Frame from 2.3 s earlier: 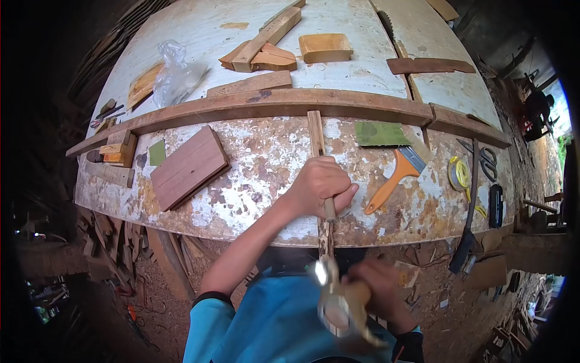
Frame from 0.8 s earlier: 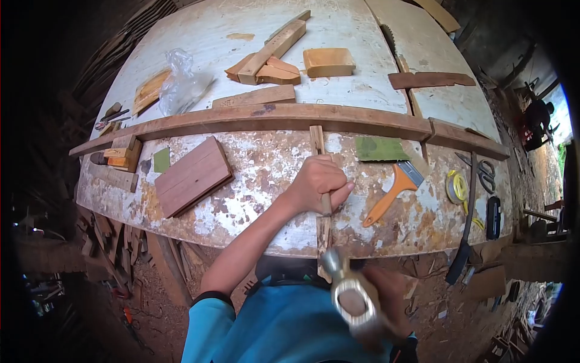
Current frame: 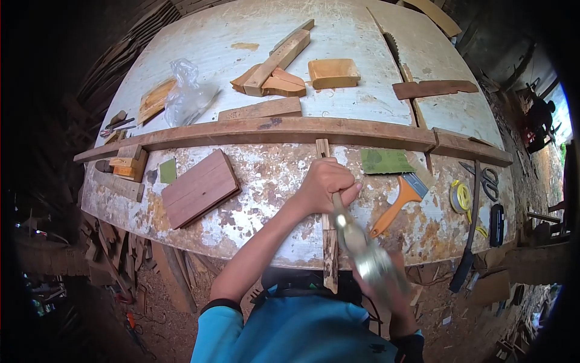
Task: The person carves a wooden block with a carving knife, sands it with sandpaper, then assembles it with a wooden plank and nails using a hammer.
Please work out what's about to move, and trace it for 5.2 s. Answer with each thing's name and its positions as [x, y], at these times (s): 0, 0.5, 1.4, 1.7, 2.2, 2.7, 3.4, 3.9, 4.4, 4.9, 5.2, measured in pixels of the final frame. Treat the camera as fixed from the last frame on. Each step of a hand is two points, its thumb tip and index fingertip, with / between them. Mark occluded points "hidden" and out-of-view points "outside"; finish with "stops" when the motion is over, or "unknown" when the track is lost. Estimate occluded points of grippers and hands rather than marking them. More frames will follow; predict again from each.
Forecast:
claw hammer with wooden handle: [373, 265] [402, 256] [404, 251] [398, 255] [403, 262] [388, 267] [381, 300] [370, 269] [360, 283] [360, 246] [360, 268]
thin metal carving chisel: [336, 196] [273, 158] [302, 153] [319, 150] [332, 182] [334, 203] [334, 208] [323, 200] [323, 189] [322, 183] [322, 182]
left hand: [355, 183]/[333, 191] [265, 128]/[266, 163] [322, 131]/[311, 156] [348, 135]/[328, 158] [361, 168]/[334, 179] [358, 191]/[334, 198] [356, 196]/[336, 200] [349, 189]/[326, 192] [348, 179]/[326, 182] stops
right hand: [356, 278]/[359, 263] [387, 272]/[397, 257] [387, 271]/[399, 252] [391, 273]/[394, 258] [389, 277]/[401, 262] [397, 279]/[401, 255] [388, 296]/[387, 282] [378, 274]/[380, 254] [373, 285]/[370, 263] [365, 254]/[367, 235] [367, 270]/[367, 252]

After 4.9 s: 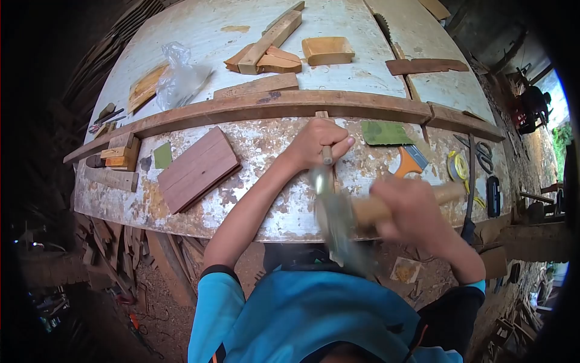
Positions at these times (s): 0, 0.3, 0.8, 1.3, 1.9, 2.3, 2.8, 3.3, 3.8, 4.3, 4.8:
claw hammer with wooden handle: [372, 211] [374, 233] [379, 209] [389, 234] [420, 193] [469, 158] [494, 133] [447, 176] [409, 219] [358, 236] [355, 238]
thin metal carving chisel: [326, 152] [326, 151] [330, 154] [327, 150] [323, 143] [337, 145] [337, 150] [342, 149] [318, 149] [290, 121] [305, 132]
left hand: [352, 142]/[330, 147] [350, 145]/[331, 148] [353, 146]/[333, 147] [351, 140]/[326, 147] [321, 114]/[322, 142] [336, 131]/[342, 154] [341, 137]/[348, 157] [351, 143]/[361, 156] [334, 145]/[322, 154] [264, 88]/[289, 117] [303, 109]/[334, 116]
right hand: [377, 219]/[378, 199] [380, 235]/[379, 215] [389, 220]/[392, 204] [397, 244]/[398, 223] [405, 211]/[404, 197] [461, 180]/[450, 130] [487, 155]/[482, 99] [438, 202]/[436, 155] [397, 228]/[402, 205] [358, 247]/[350, 219] [356, 249]/[345, 221]

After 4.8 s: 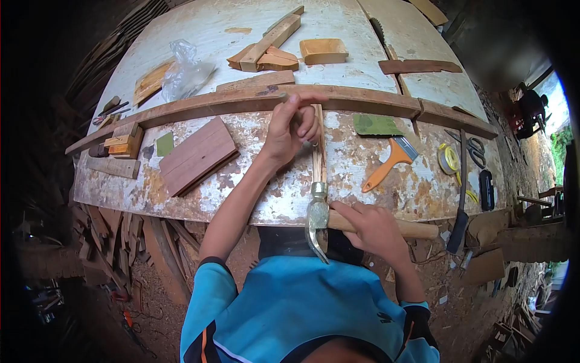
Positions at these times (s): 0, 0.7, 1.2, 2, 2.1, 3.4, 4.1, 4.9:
claw hammer with wooden handle: [346, 221] [345, 222] [361, 260] [355, 286] [354, 254] [362, 231] [354, 243] [360, 246]
thin metal carving chisel: [297, 114] [306, 147] [315, 184] [319, 193] [319, 194] [320, 186] [318, 181] [315, 171]
left hand: [295, 93]/[324, 101] [333, 140]/[310, 157] [342, 174]/[316, 182] [341, 187]/[316, 190] [341, 188]/[316, 191] [343, 186]/[319, 185] [344, 180]/[318, 178] [340, 170]/[315, 169]
right hand: [347, 233]/[336, 203] [348, 233]/[340, 206] [362, 256]/[364, 235] [358, 263]/[356, 256] [361, 251]/[358, 242] [368, 231]/[368, 225] [361, 244]/[363, 238] [359, 235]/[364, 225]

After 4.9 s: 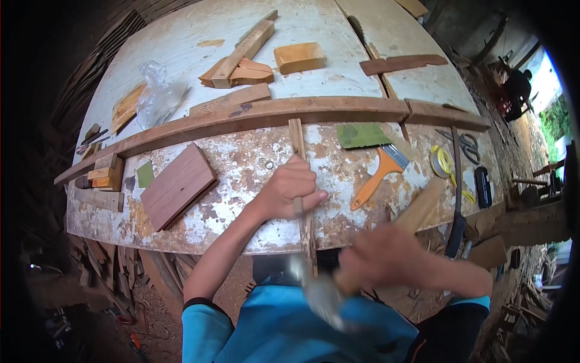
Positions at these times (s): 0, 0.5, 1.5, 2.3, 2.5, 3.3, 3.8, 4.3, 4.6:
claw hammer with wooden handle: [352, 275] [358, 258] [354, 281] [377, 210] [372, 194] [358, 260] [352, 226] [363, 275] [370, 254]
thin metal carving chisel: [297, 198] [303, 186] [307, 182] [303, 186] [305, 192] [301, 192] [298, 187] [301, 182] [306, 177]
left hand: [325, 194]/[298, 196] [324, 188]/[298, 190] [325, 182]/[300, 185] [326, 179]/[310, 183] [329, 176]/[315, 182] [325, 168]/[302, 183] [325, 166]/[302, 181] [324, 164]/[302, 178] [324, 164]/[304, 176]
right hand: [350, 263]/[353, 254] [356, 254]/[359, 243] [351, 259]/[353, 249] [373, 203]/[377, 188] [371, 206]/[369, 184] [356, 248]/[355, 239] [356, 235]/[348, 219] [360, 266]/[361, 252] [362, 250]/[368, 235]

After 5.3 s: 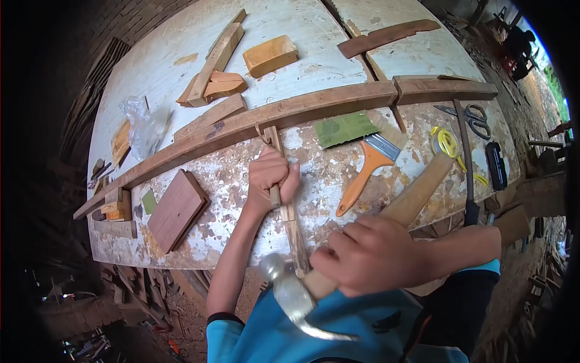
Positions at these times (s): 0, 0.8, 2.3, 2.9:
claw hammer with wooden handle: [328, 276] [317, 216] [411, 174] [411, 174]
thin metal carving chisel: [274, 188] [267, 176] [184, 181] [172, 178]
left hand: [294, 166]/[277, 184] [290, 154]/[272, 172] [211, 174]/[211, 160] [227, 150]/[228, 145]
right hand: [338, 261]/[338, 255] [330, 223]/[327, 209] [270, 186]/[272, 175] [247, 168]/[240, 126]

